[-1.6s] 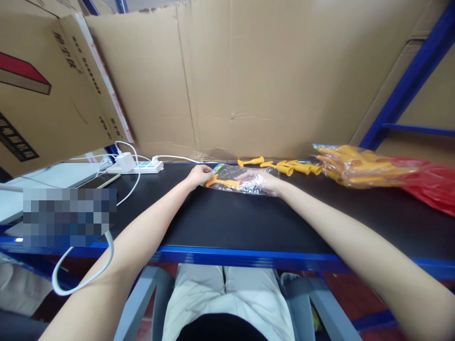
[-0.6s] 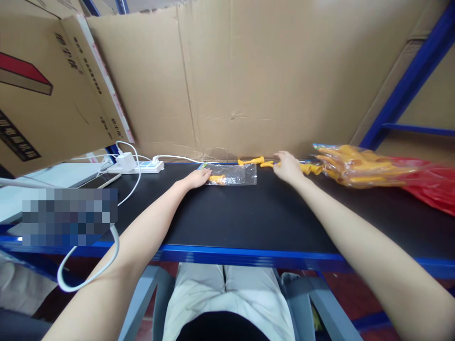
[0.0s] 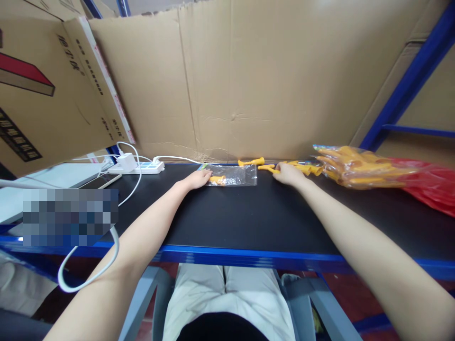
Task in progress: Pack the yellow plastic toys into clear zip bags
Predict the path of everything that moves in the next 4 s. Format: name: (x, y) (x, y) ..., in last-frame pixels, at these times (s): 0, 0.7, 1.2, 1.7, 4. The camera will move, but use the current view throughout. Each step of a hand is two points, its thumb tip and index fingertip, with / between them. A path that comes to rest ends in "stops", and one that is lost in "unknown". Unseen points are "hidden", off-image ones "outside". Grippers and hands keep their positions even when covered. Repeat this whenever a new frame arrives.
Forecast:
clear zip bag with colorful header: (227, 175) (224, 179) (220, 180) (227, 183) (241, 185)
yellow plastic toy: (271, 170) (260, 165) (245, 182) (235, 176) (237, 175)
left hand: (211, 173)/(212, 172) (201, 178)/(209, 173) (202, 175)/(207, 172) (216, 178)/(222, 173) unknown
right hand: (276, 175)/(276, 171) (268, 172)/(268, 173) (254, 187)/(254, 186) (244, 182)/(237, 174) (244, 179)/(246, 174)

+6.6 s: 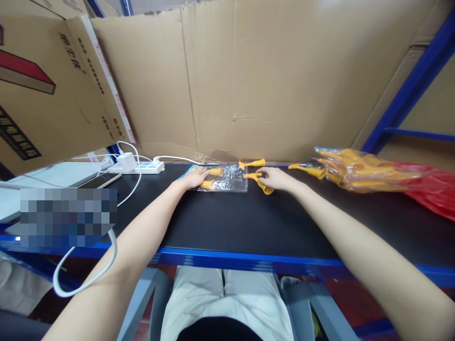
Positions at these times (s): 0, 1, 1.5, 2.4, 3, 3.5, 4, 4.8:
clear zip bag with colorful header: (218, 178) (219, 178) (225, 179) (232, 187) (230, 185) (231, 188) (231, 189) (235, 186)
yellow plastic toy: (206, 185) (207, 185) (216, 184) (222, 192) (218, 190) (216, 192) stops
yellow plastic toy: (214, 171) (216, 172) (221, 172) (228, 177) (225, 177) (226, 180) (225, 181) hidden
pair of yellow plastic toys: (260, 182) (269, 183) (257, 181) (251, 183) (254, 179) (251, 181) (243, 181) (236, 177)
left hand: (208, 171)/(209, 169) (210, 171)/(210, 170) (217, 173)/(218, 172) (225, 174)/(224, 180) (218, 171)/(217, 178) (220, 172)/(218, 181) (220, 170)/(220, 176) (217, 164)/(219, 169)
right hand: (258, 179)/(256, 174) (274, 187)/(274, 186) (262, 184)/(263, 185) (256, 185)/(258, 186) (261, 183)/(263, 184) (257, 184)/(261, 186) (248, 183)/(248, 184) (248, 179)/(251, 177)

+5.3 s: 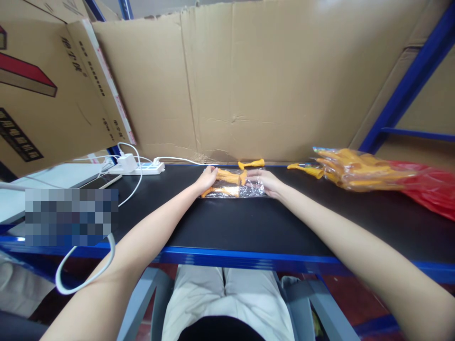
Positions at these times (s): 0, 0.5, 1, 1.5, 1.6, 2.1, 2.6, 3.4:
clear zip bag with colorful header: (232, 184) (233, 186) (231, 184) (229, 183) (229, 182) (216, 176) stops
yellow plastic toy: (216, 191) (222, 192) (223, 189) (222, 189) (222, 189) (211, 183) stops
pair of yellow plastic toys: (232, 177) (233, 179) (236, 179) (235, 177) (235, 176) (221, 173) stops
yellow plastic toy: (307, 170) (307, 170) (307, 170) (307, 170) (307, 170) (307, 170) (299, 166) (280, 179)
left hand: (217, 168)/(217, 169) (219, 175)/(220, 171) (223, 178)/(224, 179) (224, 177)/(224, 178) (224, 177)/(225, 178) (209, 172)/(210, 174) stops
right hand: (247, 178)/(246, 175) (241, 188)/(236, 188) (244, 192)/(232, 187) (242, 194)/(232, 188) (242, 194)/(232, 187) (267, 170)/(261, 167) (295, 172)/(295, 166) (280, 180)/(279, 184)

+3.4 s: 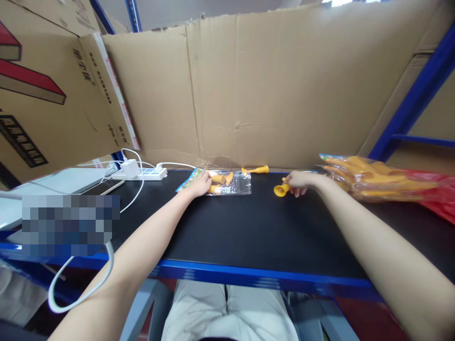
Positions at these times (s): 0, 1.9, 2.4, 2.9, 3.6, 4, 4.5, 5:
clear zip bag with colorful header: (218, 183) (234, 188) (233, 187) (233, 187) (231, 186) (225, 185) (218, 185) (218, 184)
yellow plastic toy: (285, 188) (251, 187) (243, 187) (241, 188) (239, 187) hidden hidden hidden
left hand: (210, 178)/(212, 181) (223, 174)/(227, 180) unknown
right hand: (285, 188)/(284, 192) (253, 191)/(250, 188) (254, 194)/(262, 198) (253, 196)/(262, 200) (252, 193)/(247, 191) (264, 174)/(259, 173) (262, 168)/(261, 161) (247, 172)/(248, 167)

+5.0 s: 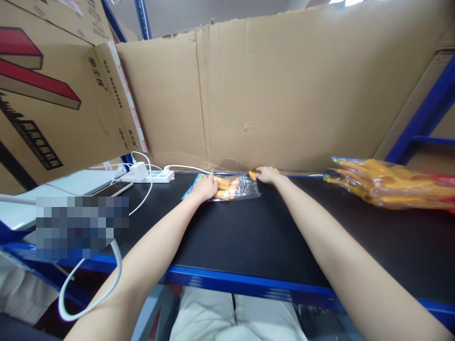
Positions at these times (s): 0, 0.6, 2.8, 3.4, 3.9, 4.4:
clear zip bag with colorful header: (225, 188) (227, 188) (242, 192) (247, 194) (244, 194) (236, 192)
yellow plastic toy: (262, 173) (269, 181) (265, 198) (271, 201) (263, 188) (259, 187)
left hand: (217, 179)/(214, 181) (218, 180)/(215, 181) (229, 173)/(228, 176) unknown
right hand: (255, 175)/(255, 170) (261, 182)/(261, 187) (259, 197)/(258, 194) (266, 199)/(274, 201) (265, 193)/(272, 193) (261, 186)/(257, 190)

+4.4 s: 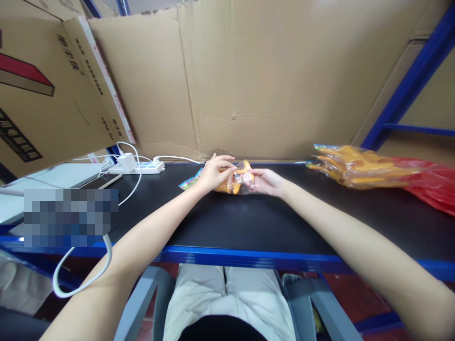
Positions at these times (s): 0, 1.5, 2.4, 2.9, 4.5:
clear zip bag with colorful header: (225, 179) (224, 180) (229, 195) (232, 188) (228, 194)
left hand: (236, 169)/(238, 171) (219, 173)/(217, 163) (215, 175)/(213, 177) (211, 169)/(213, 169) (212, 170)/(214, 168)
right hand: (247, 172)/(244, 176) (251, 173)/(254, 176) (246, 173)/(248, 180) (254, 173)/(253, 172) (252, 176)/(248, 174)

